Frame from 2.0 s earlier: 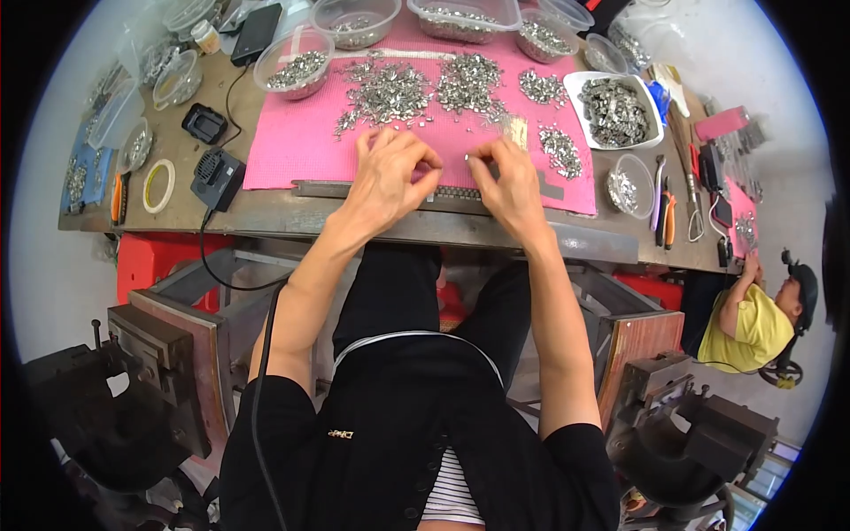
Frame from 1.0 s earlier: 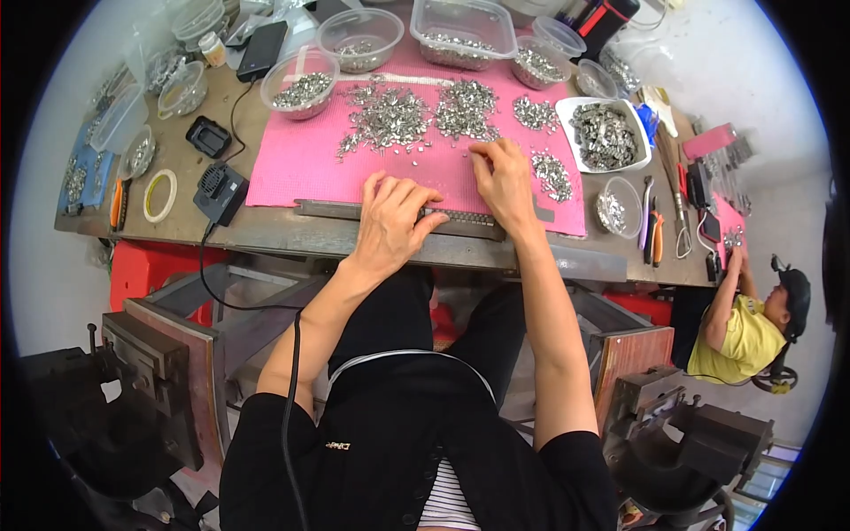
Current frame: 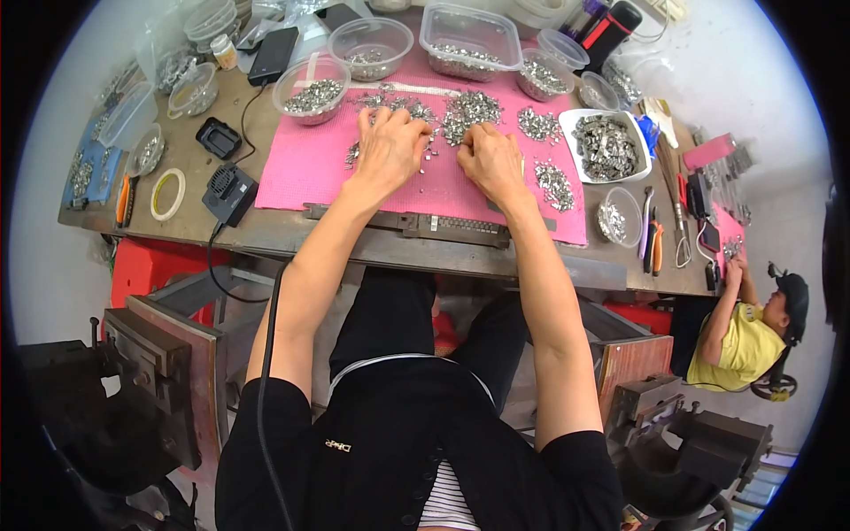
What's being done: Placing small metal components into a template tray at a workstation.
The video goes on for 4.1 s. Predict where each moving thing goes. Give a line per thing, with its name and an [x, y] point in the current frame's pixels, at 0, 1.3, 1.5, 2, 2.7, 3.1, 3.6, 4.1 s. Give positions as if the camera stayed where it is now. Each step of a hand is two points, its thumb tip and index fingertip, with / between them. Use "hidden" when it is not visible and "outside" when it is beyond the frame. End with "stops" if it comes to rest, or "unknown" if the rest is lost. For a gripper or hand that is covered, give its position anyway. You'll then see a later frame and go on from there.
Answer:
left hand: [425, 139]/[425, 133] [415, 182]/[421, 175] [425, 201]/[429, 193] [445, 194]/[448, 167] [428, 188]/[429, 164] [425, 178]/[422, 149] [433, 197]/[434, 179] [434, 167]/[436, 161]
right hand: [465, 146]/[471, 146] [459, 227]/[461, 218] [461, 224]/[460, 216] [458, 157]/[448, 140] [472, 166]/[448, 150] [464, 160]/[436, 135] [479, 182]/[463, 160] [447, 174]/[453, 167]

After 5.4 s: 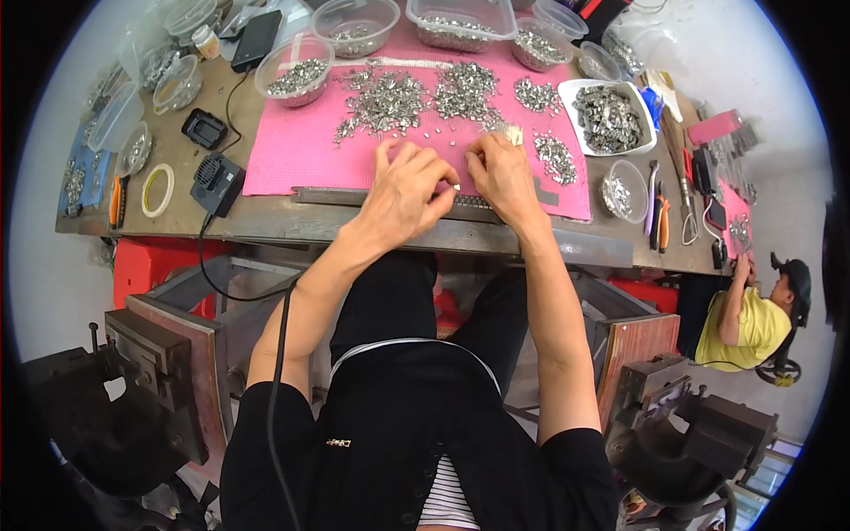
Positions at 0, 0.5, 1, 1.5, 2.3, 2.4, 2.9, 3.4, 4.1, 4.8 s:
left hand: [445, 188]/[446, 179] [445, 202]/[446, 191] [450, 203]/[451, 195] [453, 204]/[452, 194] [420, 141]/[418, 134] [423, 133]/[420, 125] [430, 143]/[426, 137] [430, 146]/[425, 139] [457, 190]/[456, 183] [463, 203]/[468, 195]
right hand: [471, 154]/[476, 152] [456, 144]/[460, 140] [472, 197]/[477, 191] [472, 187]/[472, 179] [473, 177]/[475, 175] [476, 190]/[478, 187] [483, 162]/[483, 157] [470, 120]/[471, 116] [489, 169]/[493, 161] [485, 208]/[490, 198]

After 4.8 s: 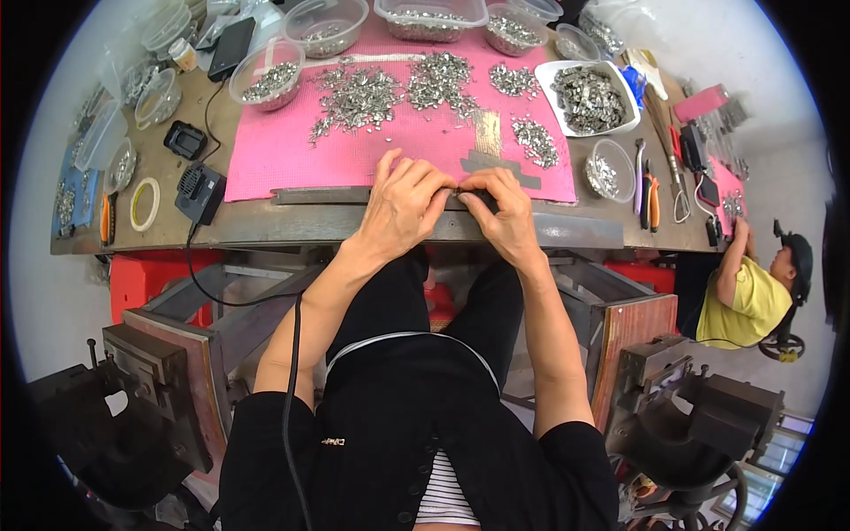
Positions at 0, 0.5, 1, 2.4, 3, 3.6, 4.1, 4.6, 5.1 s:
long metal template tray with hinged lid: [432, 198] [432, 198] [432, 198] [432, 198] [431, 197] [456, 206] [424, 202] stops
left hand: [442, 193]/[447, 184] [461, 196]/[457, 182] [452, 190]/[453, 180] [390, 184]/[394, 174] [299, 217]/[275, 185] [444, 213]/[447, 186] [425, 165]/[425, 155] [428, 118]/[425, 113] [432, 120]/[429, 115]
right hand: [466, 196]/[470, 186] [489, 143]/[490, 137] [465, 113]/[467, 110] [475, 190]/[473, 183] [503, 181]/[504, 173] [486, 212]/[485, 203] [450, 129]/[446, 120] [472, 178]/[474, 175] [463, 198]/[467, 193]

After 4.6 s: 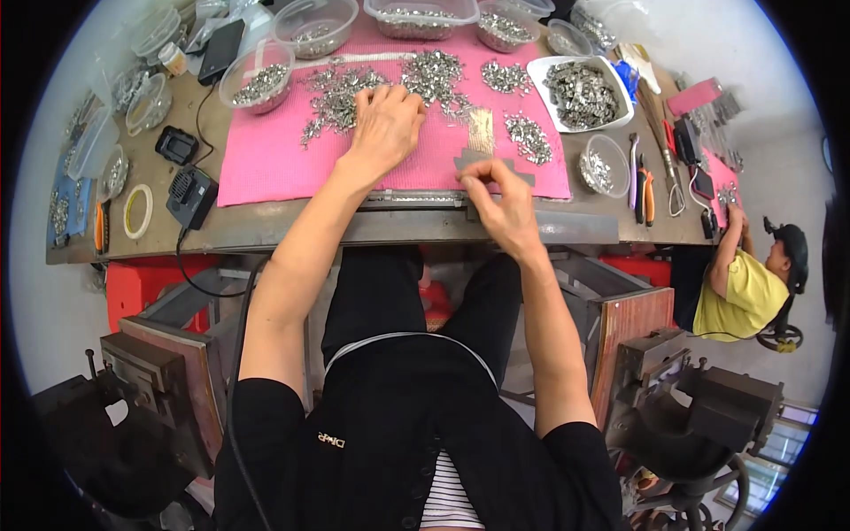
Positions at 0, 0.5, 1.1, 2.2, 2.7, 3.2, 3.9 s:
left hand: [420, 117]/[418, 112] [425, 119]/[422, 114] [439, 193]/[438, 189] [439, 208]/[449, 186] [437, 221]/[446, 194] [437, 209]/[445, 185] [433, 209]/[441, 184]
right hand: [466, 177]/[468, 173] [457, 197]/[461, 192] [485, 190]/[481, 184] [497, 169]/[494, 164] [523, 105]/[529, 106] [484, 166]/[485, 160] [467, 199]/[470, 192]

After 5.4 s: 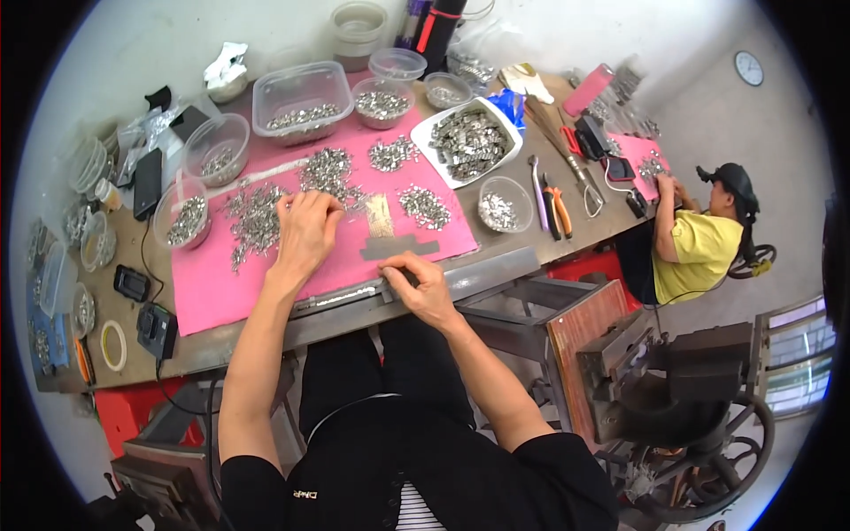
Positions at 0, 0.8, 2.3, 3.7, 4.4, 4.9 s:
left hand: [338, 210]/[336, 207] [333, 230]/[332, 228] [351, 293]/[347, 283] [336, 233]/[333, 229] [352, 235]/[349, 229] [321, 246]/[329, 232]
right hand: [386, 268]/[383, 265] [391, 267]/[387, 264] [388, 269]/[385, 264] [383, 233]/[381, 228] [385, 230]/[385, 224] [364, 221]/[353, 217]

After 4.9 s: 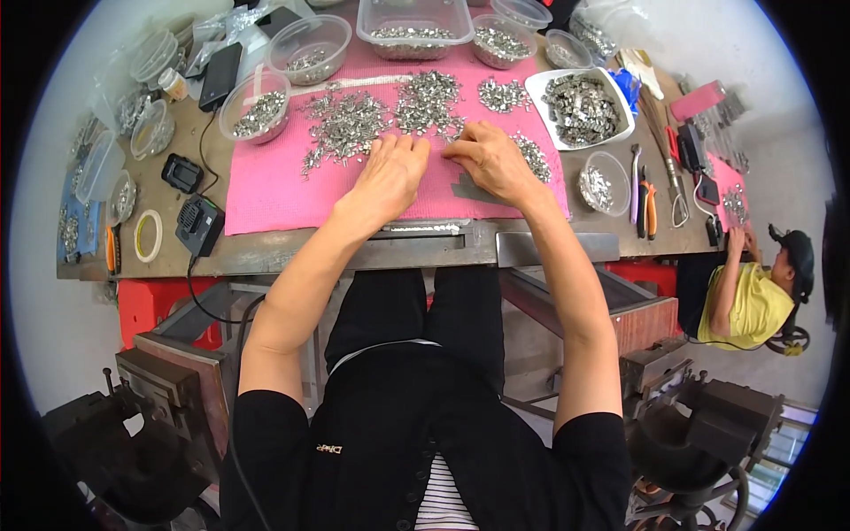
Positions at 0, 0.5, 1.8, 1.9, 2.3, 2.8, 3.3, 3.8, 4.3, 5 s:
left hand: [406, 170]/[418, 157] [430, 214]/[432, 200] [430, 229]/[447, 210] [431, 233]/[450, 214] [431, 230]/[439, 216] [429, 234]/[430, 212] [430, 236]/[430, 208] [429, 236]/[430, 208] [430, 234]/[430, 207] [392, 209]/[387, 189]
right hand: [459, 156]/[448, 149] [447, 159]/[450, 155] [450, 230]/[453, 221] [451, 231]/[453, 221] [493, 187]/[493, 179] [496, 155]/[497, 151] [454, 224]/[458, 217] [453, 226]/[455, 219] [458, 224]/[458, 212] [464, 224]/[463, 214]

